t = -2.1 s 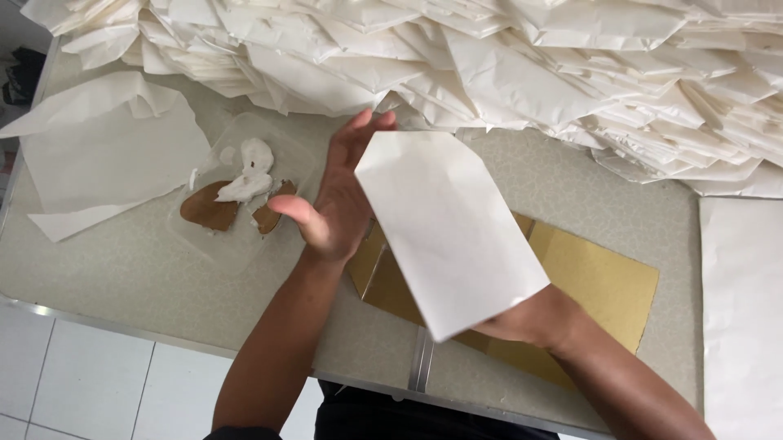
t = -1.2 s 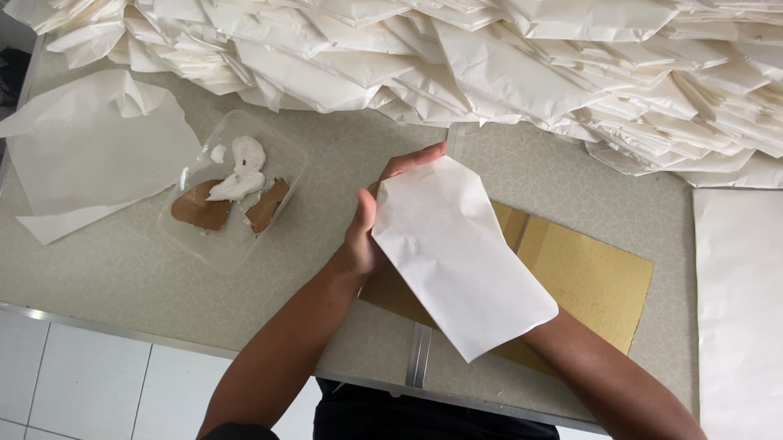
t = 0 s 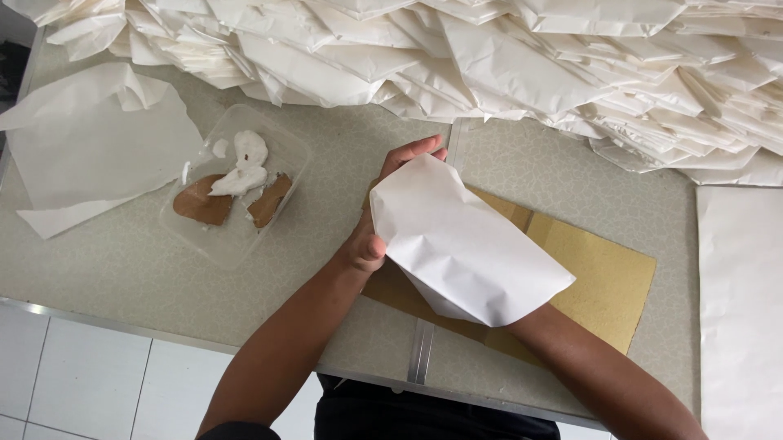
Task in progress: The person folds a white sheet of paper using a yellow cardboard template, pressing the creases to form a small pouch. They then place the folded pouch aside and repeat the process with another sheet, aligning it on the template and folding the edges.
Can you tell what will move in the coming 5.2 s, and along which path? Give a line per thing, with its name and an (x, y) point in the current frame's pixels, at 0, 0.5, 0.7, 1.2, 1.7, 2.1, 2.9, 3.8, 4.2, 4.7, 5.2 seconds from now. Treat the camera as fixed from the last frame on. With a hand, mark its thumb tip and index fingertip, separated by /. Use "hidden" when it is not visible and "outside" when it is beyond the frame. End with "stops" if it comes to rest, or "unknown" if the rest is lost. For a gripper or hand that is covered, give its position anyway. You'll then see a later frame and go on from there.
folded white paper pouch: (462, 244) (460, 250) (453, 252) (374, 232) (459, 346) (502, 174) outside hidden hidden hidden hidden
single white paper sheet: (744, 312) (744, 312) (744, 312) (744, 312) (744, 312) (744, 312) (744, 312) (744, 312) (744, 312) outside (611, 338)
left hand: (364, 268)/(429, 145) (358, 271)/(429, 147) (360, 278)/(429, 146) (271, 297)/(373, 143) (348, 347)/(467, 174) (400, 110)/(422, 84) outside (639, 165)/(624, 186) (701, 272)/(698, 258) (678, 294)/(668, 269) (451, 292)/(441, 258)
right hand: (473, 253)/(457, 249) (445, 292)/(423, 283) (438, 313)/(416, 301) (468, 405)/(445, 358) (524, 231)/(496, 195) (670, 64)/(688, 57) outside (697, 201)/(709, 189) (725, 254)/(732, 237) (755, 282)/(761, 260) (464, 384)/(459, 373)

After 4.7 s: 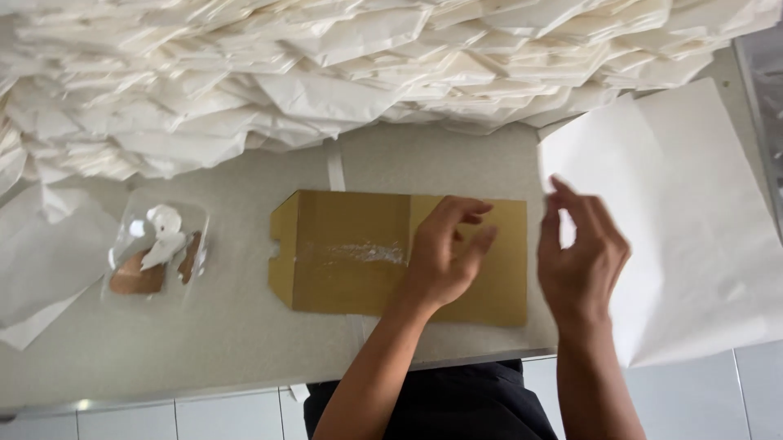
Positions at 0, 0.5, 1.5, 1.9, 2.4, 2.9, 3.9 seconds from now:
yellow cardboard template: (401, 254) (401, 254) (413, 191) (410, 188) (405, 184) (400, 179) (369, 213)
single white paper sheet: (667, 220) (469, 285) (378, 296) (355, 297) (354, 283) (283, 279) (283, 279)
left hand: (494, 229)/(492, 210) (342, 282)/(333, 257) (267, 312)/(249, 306) (260, 309)/(232, 301) (261, 308)/(249, 296) (266, 306)/(258, 289) (277, 310)/(250, 282)
right hand: (551, 200)/(548, 182) (372, 351)/(360, 344) (489, 174)/(500, 162) unknown

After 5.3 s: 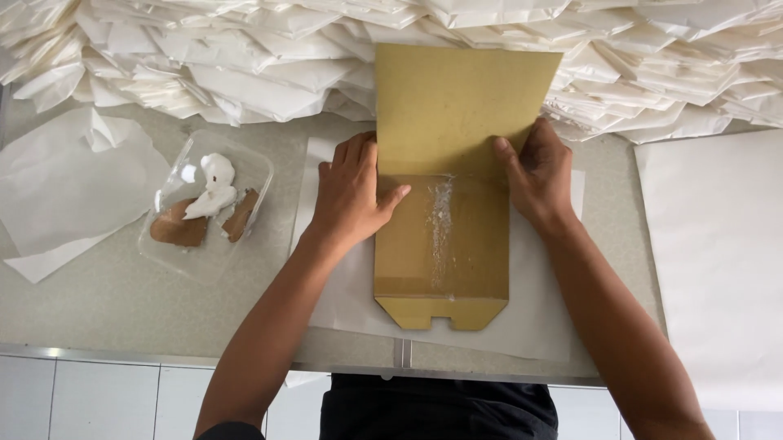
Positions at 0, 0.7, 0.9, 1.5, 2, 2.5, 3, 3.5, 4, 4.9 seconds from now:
yellow cardboard template: (443, 178) (441, 175) (444, 168) (444, 162) (444, 165) (444, 165) (444, 165) (444, 165) (444, 165) hidden
stack of white paper sheets: (719, 263) (719, 263) (719, 263) (719, 263) (719, 263) (719, 263) outside outside (529, 247) (416, 294)
left hand: (405, 191)/(376, 147) (389, 162)/(378, 161) (390, 153)/(379, 153) (393, 150)/(378, 155) (392, 150)/(362, 115) (579, 222)/(593, 193) (675, 183)/(655, 148) (667, 193)/(667, 165) (386, 258)/(374, 242) (290, 311)/(279, 291)
right hand: (506, 139)/(518, 142) (526, 161)/(533, 148) (520, 164)/(526, 154) (522, 163)/(528, 153) (523, 163)/(528, 153) (629, 211)/(646, 189) (653, 240)/(674, 218) (620, 265)/(678, 219) (599, 208)/(619, 157) unknown

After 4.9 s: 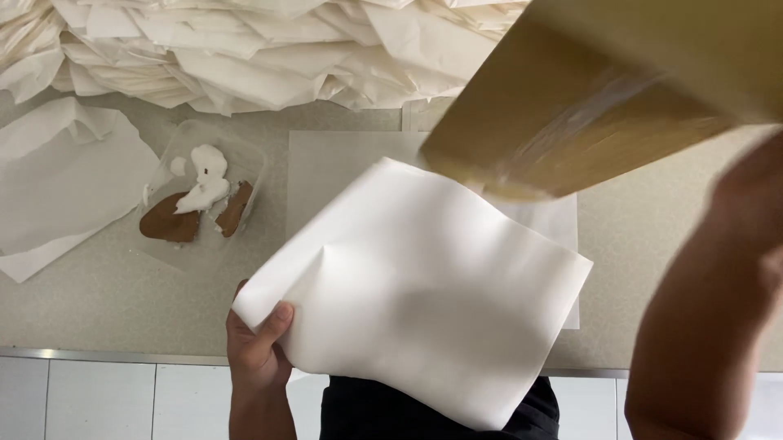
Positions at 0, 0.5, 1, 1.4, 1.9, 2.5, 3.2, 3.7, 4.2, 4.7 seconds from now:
yellow cardboard template: hidden hidden (621, 141) (559, 251) (485, 323) stops
single white paper sheet: (333, 165) (333, 165) (333, 165) (333, 165) (333, 165) (333, 165) (594, 115) (550, 208) (524, 217) (565, 210)
stack of white paper sheets: (416, 287) (411, 249) (404, 229) (417, 223) (440, 210) (434, 212) (452, 186) (476, 161) (499, 151) (501, 134)
left hand: (285, 306)/(273, 285) (299, 272)/(281, 250) (311, 266)/(298, 246) (320, 278)/(299, 262) (289, 264)/(277, 238) (316, 216)/(292, 212) (307, 210)/(275, 195) (294, 197)/(256, 176) (296, 182)/(305, 165) (292, 178)/(283, 166)

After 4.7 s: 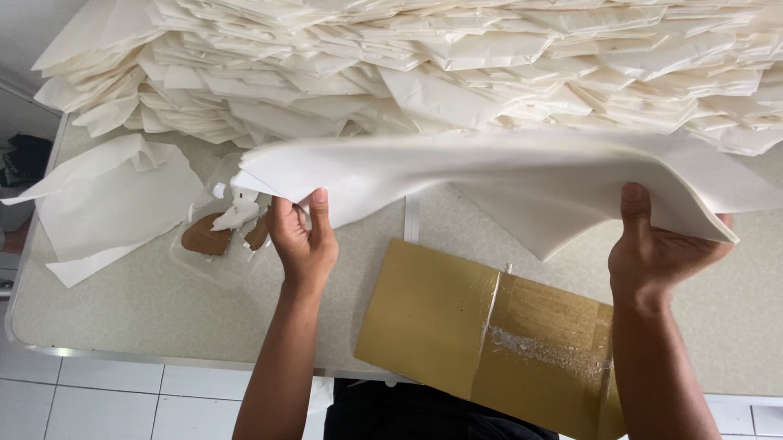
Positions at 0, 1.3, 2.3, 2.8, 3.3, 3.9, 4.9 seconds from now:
yellow cardboard template: (486, 336) (486, 336) (486, 336) (486, 352) (486, 374) (500, 416) (453, 206)
stack of white paper sheets: (489, 165) (492, 142) (442, 181) (449, 190) (456, 209) (460, 239) (390, 275)
left hand: (318, 195)/(311, 187) (330, 190)/(300, 168) (319, 185)/(319, 189) (324, 191)/(322, 181) (335, 200)/(334, 194) (338, 211)/(339, 212) (321, 254)/(319, 246)
right hand: (635, 190)/(684, 198) (594, 193)/(644, 168) (538, 221)/(566, 215) (448, 324)/(478, 264) (448, 342)/(491, 284) (493, 360)/(477, 348) (514, 162)/(523, 147)

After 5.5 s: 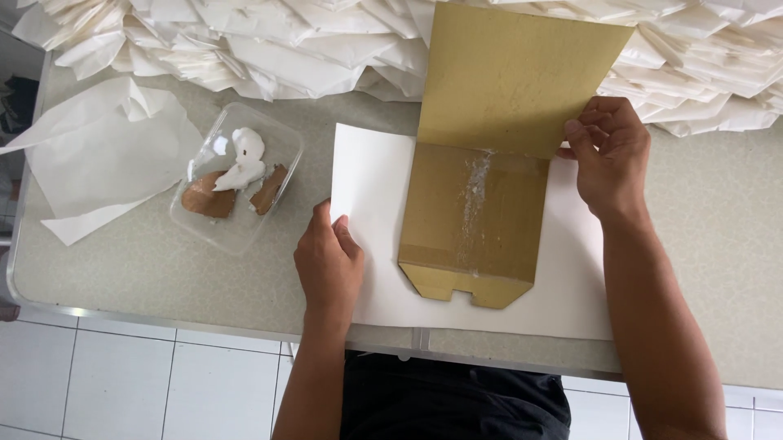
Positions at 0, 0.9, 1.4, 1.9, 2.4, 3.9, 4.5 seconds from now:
left hand: (339, 224)/(332, 206) (334, 220)/(331, 204) (331, 228)/(327, 212) (355, 219)/(323, 190) (436, 168)/(395, 120) (437, 156)/(407, 140) (437, 159)/(407, 141)
right hand: (569, 123)/(582, 116) (554, 120)/(561, 102) (558, 119)/(564, 100) (584, 129)/(600, 103) (583, 146)/(578, 135) (579, 161)/(594, 160) (595, 156)/(607, 157)

